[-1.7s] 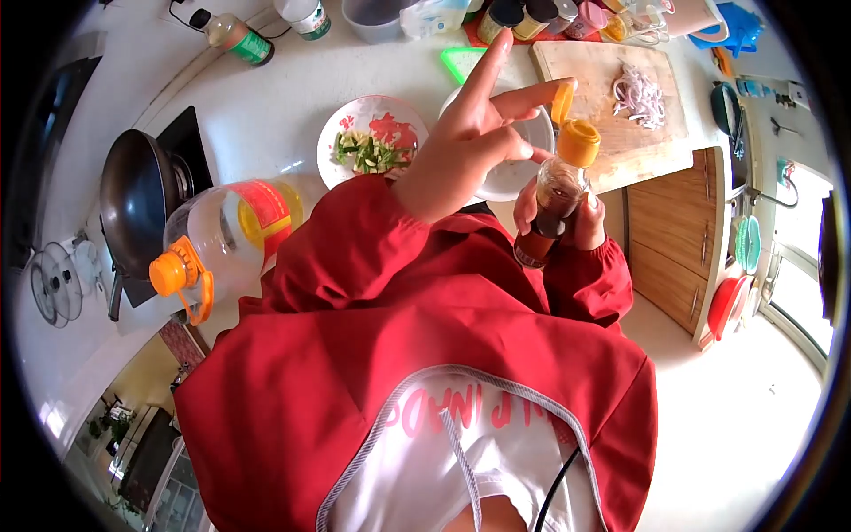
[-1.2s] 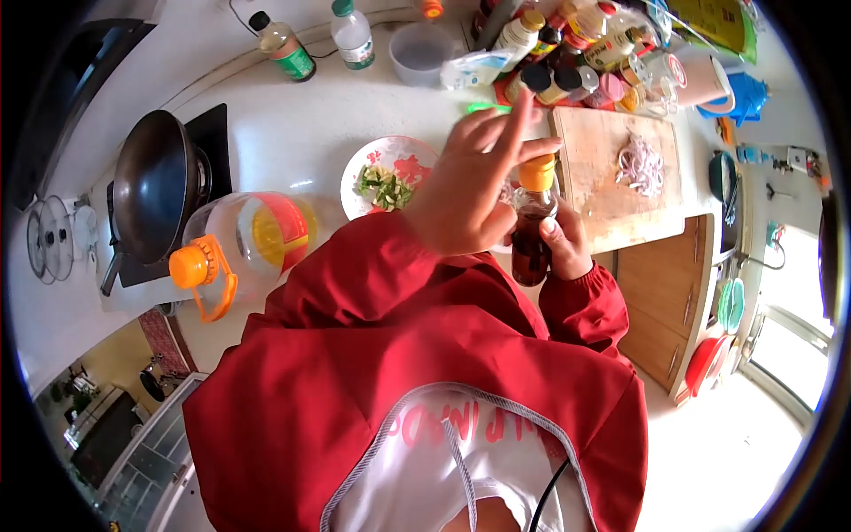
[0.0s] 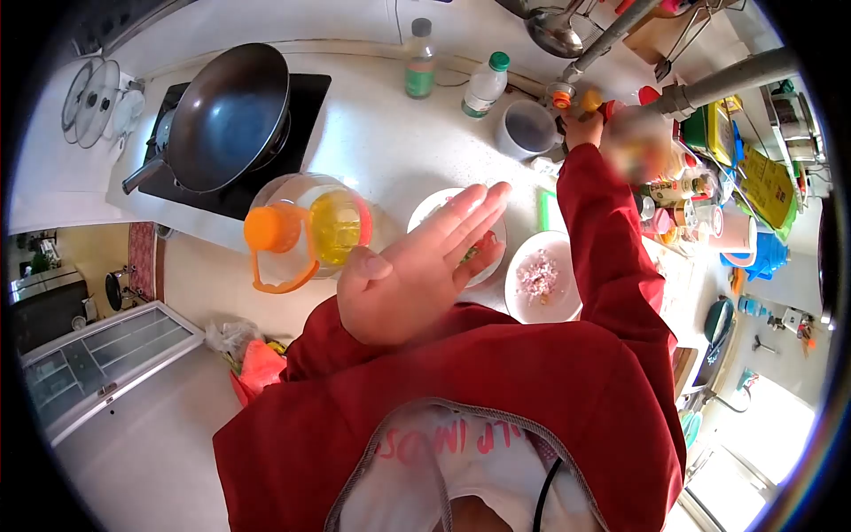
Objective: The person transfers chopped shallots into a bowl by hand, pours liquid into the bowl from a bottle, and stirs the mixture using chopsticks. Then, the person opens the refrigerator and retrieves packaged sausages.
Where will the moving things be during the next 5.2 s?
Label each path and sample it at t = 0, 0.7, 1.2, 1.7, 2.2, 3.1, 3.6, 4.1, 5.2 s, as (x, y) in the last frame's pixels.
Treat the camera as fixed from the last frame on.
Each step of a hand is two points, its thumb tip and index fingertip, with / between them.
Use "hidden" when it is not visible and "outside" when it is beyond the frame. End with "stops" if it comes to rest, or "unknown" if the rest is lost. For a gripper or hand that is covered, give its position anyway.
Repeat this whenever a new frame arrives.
dark gray dishcloth: hidden hidden hidden (698, 366) (698, 366) (689, 355) (718, 378) (714, 378) (705, 378)
left hand: (379, 249)/(481, 183) (537, 366)/(577, 250) (658, 375)/(663, 361) (689, 408)/(690, 404) (709, 398)/(707, 398) (723, 381)/(722, 379) (717, 388)/(720, 385) stops
right hand: (563, 110)/(583, 109) (583, 136)/(590, 137) (657, 425)/(654, 418) (650, 466)/(649, 462) (704, 420)/(702, 417) (686, 360)/(685, 360) (719, 389)/(718, 388) stops

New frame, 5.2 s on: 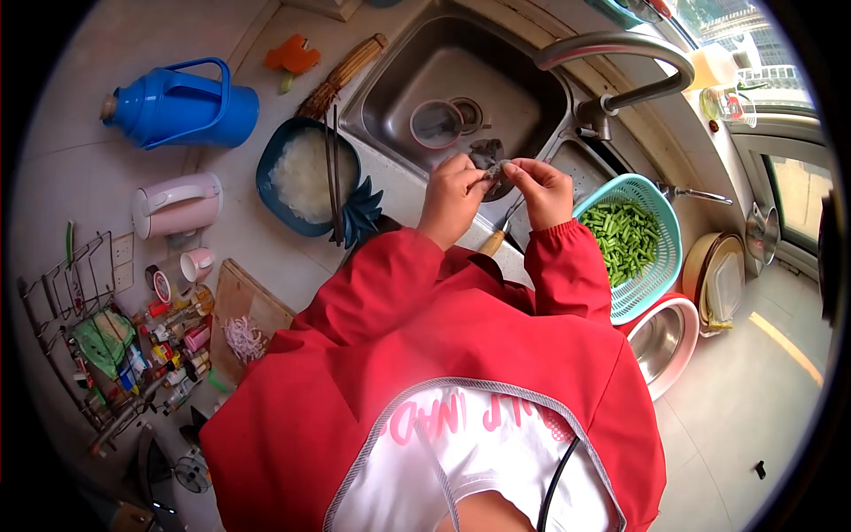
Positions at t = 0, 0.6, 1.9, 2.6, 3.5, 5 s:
dark gray dishcloth: (489, 165) (489, 168) (482, 167) (472, 167) stops
left hand: (488, 185)/(487, 177) (481, 181)/(491, 168) (478, 178)/(477, 160) (434, 282)/(445, 270) (338, 300)/(339, 300) (338, 362)/(342, 361)
right hand: (509, 167)/(509, 165) (511, 175)/(510, 173) (506, 179)/(506, 175) (485, 218)/(487, 212) (329, 26)/outside (336, 244)/(313, 243)

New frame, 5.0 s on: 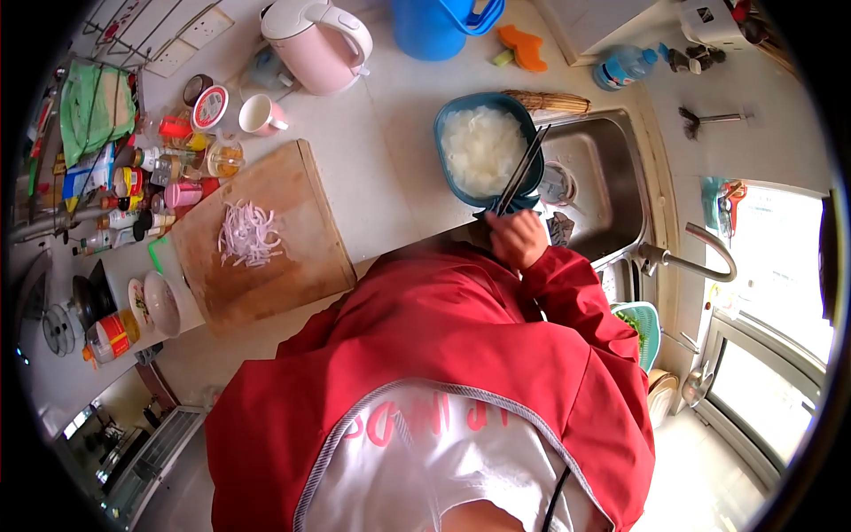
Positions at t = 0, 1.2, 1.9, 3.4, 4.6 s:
pair of dark chopsticks: (520, 173) (530, 151) (448, 159) (165, 298) (179, 317)
left hand: (324, 316)/(322, 317) (353, 355)/(353, 356) (342, 393)/(345, 394) (173, 349)/(178, 342) (165, 329)/(170, 331)
right hand: (500, 227)/(493, 213) (584, 170)/(570, 163) (527, 183)/(496, 174) (149, 307)/(153, 305) (161, 329)/(164, 323)

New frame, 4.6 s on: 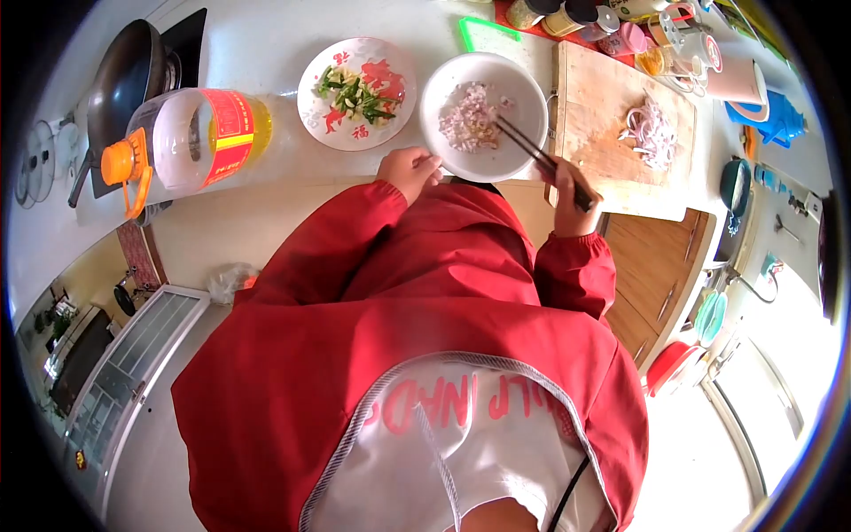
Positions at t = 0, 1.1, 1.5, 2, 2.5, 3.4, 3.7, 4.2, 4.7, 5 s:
pair of dark chopsticks: (543, 160) (558, 170) (516, 157) (527, 171) (544, 167) (533, 187) (560, 174) (552, 152) (552, 124) (568, 129)
right hand: (564, 169)/(554, 161) (573, 174)/(564, 169) (530, 166)/(526, 158) (534, 166)/(532, 157) (541, 158)/(535, 151) (541, 188)/(537, 179) (571, 182)/(566, 174) (567, 162)/(562, 154) (582, 130)/(568, 124) (589, 139)/(581, 133)

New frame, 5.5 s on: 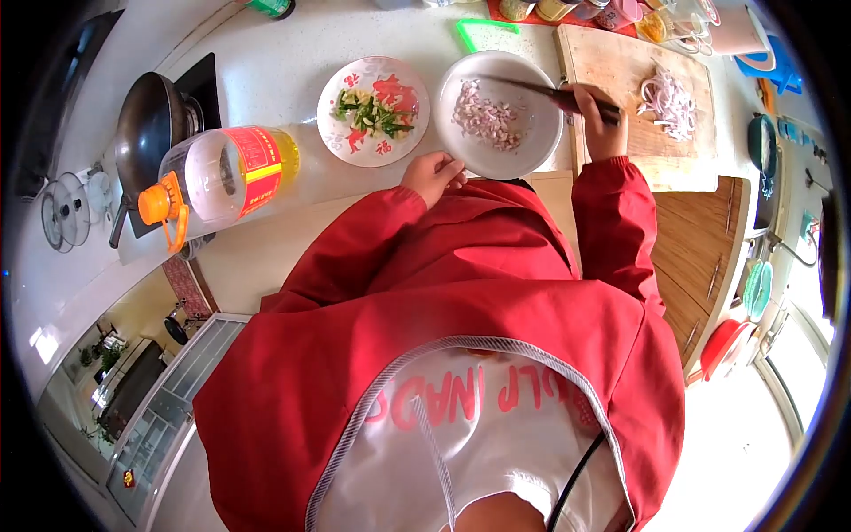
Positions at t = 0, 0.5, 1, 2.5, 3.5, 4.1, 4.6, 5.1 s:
pair of dark chopsticks: (551, 94) (540, 96) (504, 153) (542, 169) (536, 166) (536, 154) (528, 152) (512, 147)
right hand: (574, 94)/(562, 92) (558, 87)/(546, 87) (522, 162)/(517, 148) (559, 166)/(553, 166) (548, 165)/(547, 164) (550, 156)/(545, 151) (536, 154)/(532, 145) (524, 149)/(523, 139)

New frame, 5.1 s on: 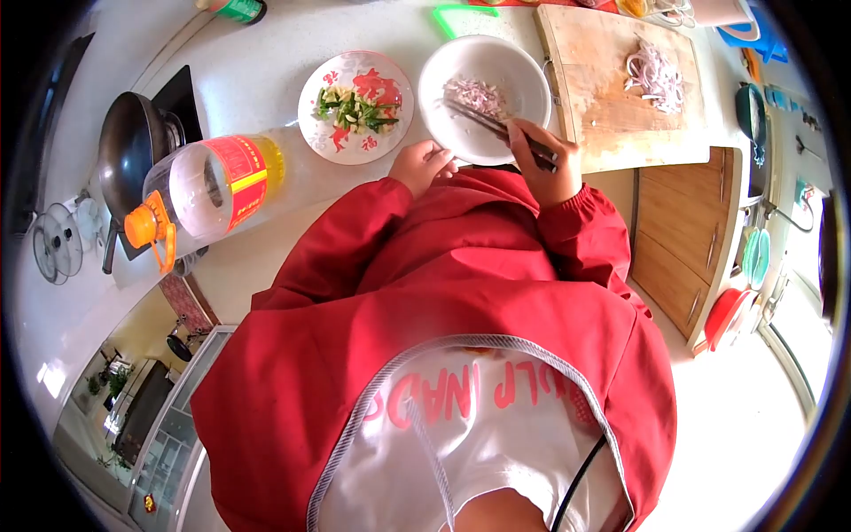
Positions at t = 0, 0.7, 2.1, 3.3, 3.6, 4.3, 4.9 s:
pair of dark chopsticks: (501, 132) (541, 144) (510, 123) (503, 122) (507, 126) (544, 128) (546, 132)
right hand: (514, 133)/(512, 122) (573, 131)/(559, 134) (526, 123)/(521, 116) (529, 118)/(520, 116) (530, 128)/(526, 122) (560, 133)/(563, 127) (556, 141)/(558, 136)

